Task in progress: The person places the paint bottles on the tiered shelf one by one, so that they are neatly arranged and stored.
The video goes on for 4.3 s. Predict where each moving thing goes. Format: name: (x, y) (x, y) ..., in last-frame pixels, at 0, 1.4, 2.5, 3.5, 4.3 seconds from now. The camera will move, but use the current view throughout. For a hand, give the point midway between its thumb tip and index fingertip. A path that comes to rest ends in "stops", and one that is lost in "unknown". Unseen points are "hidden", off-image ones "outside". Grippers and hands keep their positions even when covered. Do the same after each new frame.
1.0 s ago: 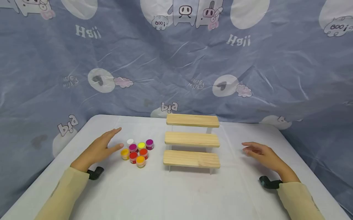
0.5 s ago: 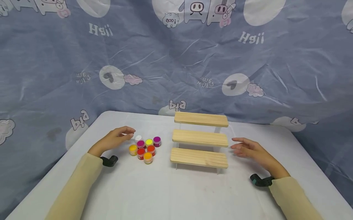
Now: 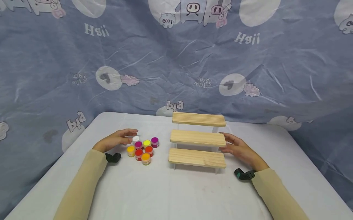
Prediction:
white paint jar: (136, 140) (137, 139) (135, 137) (142, 123) (180, 116)
left hand: (139, 137) (141, 139) (139, 137) (146, 123) (185, 117)

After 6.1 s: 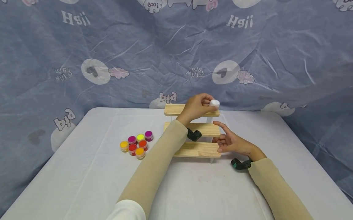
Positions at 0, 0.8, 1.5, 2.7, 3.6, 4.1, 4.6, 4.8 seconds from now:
purple paint jar: (149, 136) (149, 136) (149, 136) (149, 135) (147, 121) (160, 113) (181, 104) (189, 101)
left hand: (220, 104) (210, 101) (167, 109) (154, 135) (152, 122) (166, 113) (187, 104) (194, 101)

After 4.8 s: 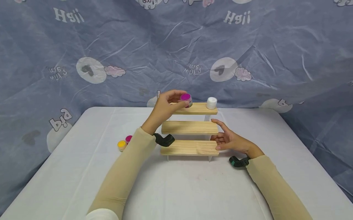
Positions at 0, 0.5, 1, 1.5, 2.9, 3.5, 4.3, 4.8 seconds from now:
purple paint jar: (186, 100) (199, 102) stops
left hand: (192, 99) (205, 100) (206, 101) (205, 101) (189, 132) (153, 140) (126, 134) (125, 140)

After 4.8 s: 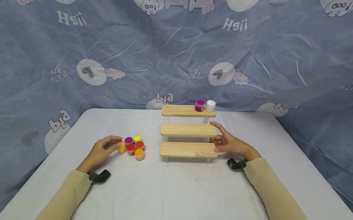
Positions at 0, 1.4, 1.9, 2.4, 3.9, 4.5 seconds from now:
golden yellow paint jar: (121, 147) (121, 148) (119, 144) (119, 139) (161, 120) (177, 109)
left hand: (125, 142) (127, 149) (125, 146) (125, 140) (167, 121) (183, 110)

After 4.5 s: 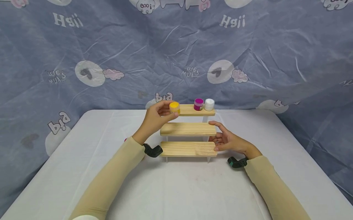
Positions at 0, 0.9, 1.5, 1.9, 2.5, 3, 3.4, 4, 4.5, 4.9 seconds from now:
golden yellow paint jar: (175, 108) (188, 103) stops
left hand: (181, 109) (194, 104) (193, 105) (192, 103) (178, 111) (154, 122) (139, 128) (131, 133) (134, 143) (135, 143)

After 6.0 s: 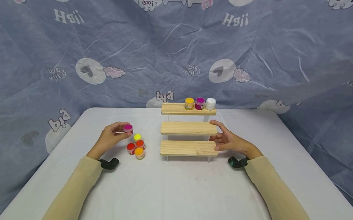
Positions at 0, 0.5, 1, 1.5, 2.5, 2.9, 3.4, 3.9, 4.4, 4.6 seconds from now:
magenta paint jar: (128, 129) (139, 126) (155, 118) (170, 107) (179, 103) stops
left hand: (134, 129) (144, 126) (160, 118) (176, 108) (185, 103) (185, 103) (179, 103) (166, 114) (147, 124) (140, 130)

